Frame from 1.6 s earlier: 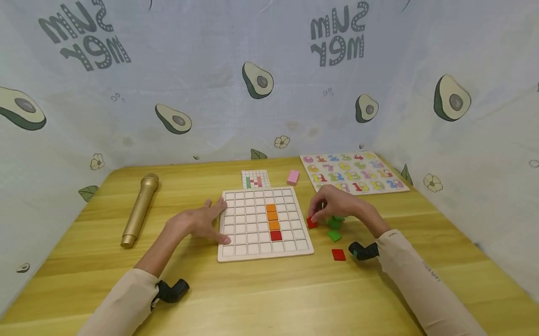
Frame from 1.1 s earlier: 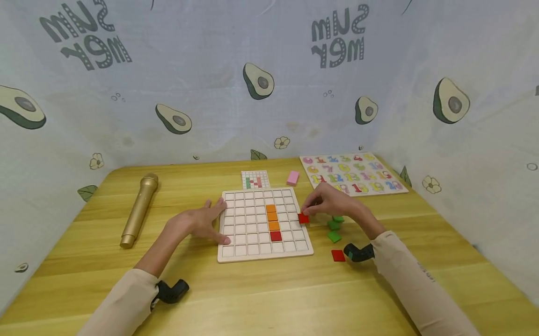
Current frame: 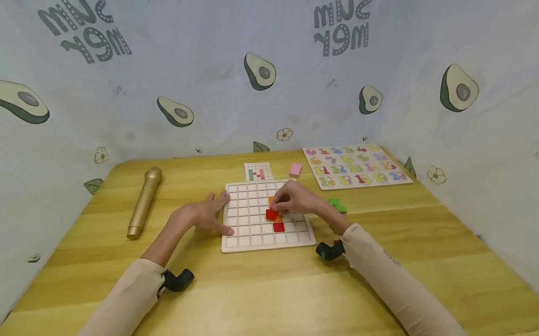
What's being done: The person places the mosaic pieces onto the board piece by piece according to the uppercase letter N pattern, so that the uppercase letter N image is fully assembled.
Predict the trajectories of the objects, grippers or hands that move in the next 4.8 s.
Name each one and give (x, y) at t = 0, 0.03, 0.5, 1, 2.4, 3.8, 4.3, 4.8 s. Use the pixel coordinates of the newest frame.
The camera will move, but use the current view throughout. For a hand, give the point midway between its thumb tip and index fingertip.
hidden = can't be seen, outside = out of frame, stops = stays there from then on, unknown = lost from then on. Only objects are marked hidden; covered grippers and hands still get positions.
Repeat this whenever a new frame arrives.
red square tile: (340, 247) (340, 247) (340, 247) (340, 247) (340, 247) (326, 233) (318, 229) (317, 228)
right hand: (282, 211) (282, 210) (276, 213) (274, 217) (324, 233) (334, 235) (326, 230) (324, 227)

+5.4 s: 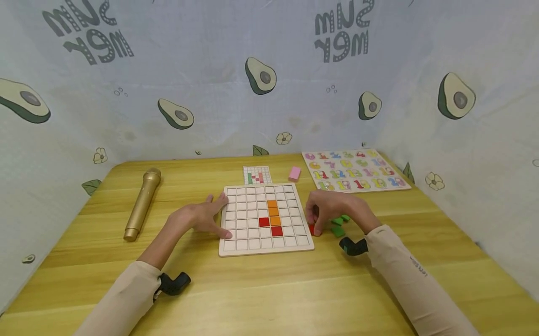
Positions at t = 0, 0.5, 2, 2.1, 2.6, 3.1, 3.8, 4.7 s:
red square tile: (313, 230) (313, 225) (257, 210) (256, 210) (252, 213) stops
right hand: (324, 232) (322, 227) (267, 207) (264, 208) (260, 210) (262, 209) (319, 201) (343, 205)

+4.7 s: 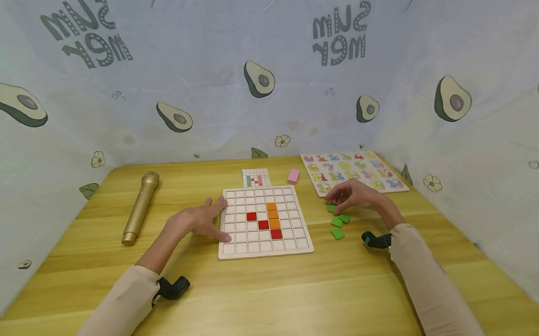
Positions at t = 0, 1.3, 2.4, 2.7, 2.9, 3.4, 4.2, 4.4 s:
green square tile: (331, 208) (329, 209) (305, 200) (293, 199) (283, 199) (267, 201) (242, 207) (241, 207)
right hand: (342, 207) (337, 211) (315, 198) (304, 196) (295, 196) (279, 197) (254, 204) (252, 204)

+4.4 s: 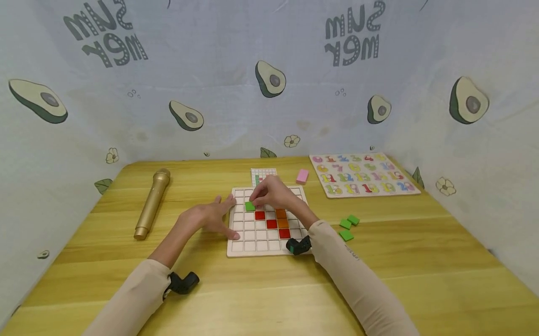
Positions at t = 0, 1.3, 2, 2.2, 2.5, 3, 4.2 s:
right hand: (261, 203) (266, 199) (322, 212) (335, 212) (347, 211) (355, 218) (350, 222)

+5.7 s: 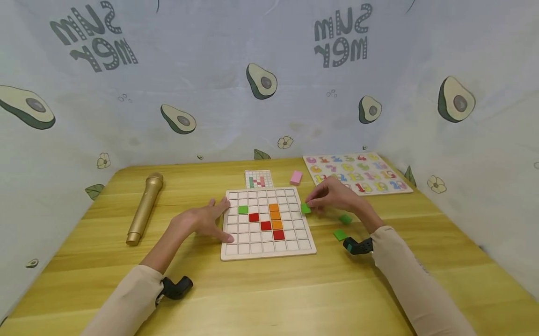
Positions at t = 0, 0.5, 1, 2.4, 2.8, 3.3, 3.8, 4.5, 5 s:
green square tile: (306, 208) (286, 207) (268, 210) (243, 218) stops
right hand: (318, 205) (298, 204) (279, 207) (253, 213) (252, 215) (266, 208) (317, 203) (349, 214) (354, 219)

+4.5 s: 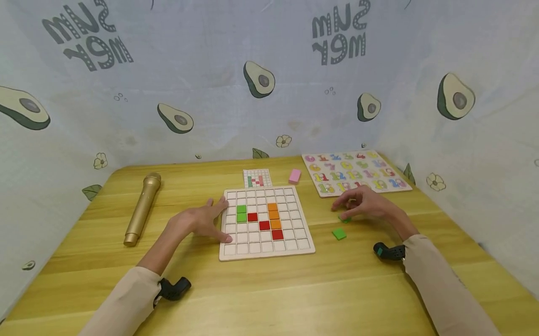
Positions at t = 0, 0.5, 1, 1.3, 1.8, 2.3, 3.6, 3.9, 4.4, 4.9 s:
green square tile: (344, 217) (344, 217) (344, 217) (343, 216) (339, 214) (332, 213) (281, 211) (269, 213) (251, 216) (241, 225)
right hand: (348, 213) (353, 218) (353, 218) (352, 218) (349, 216) (340, 212) (291, 208) (279, 210) (263, 213) (252, 222)

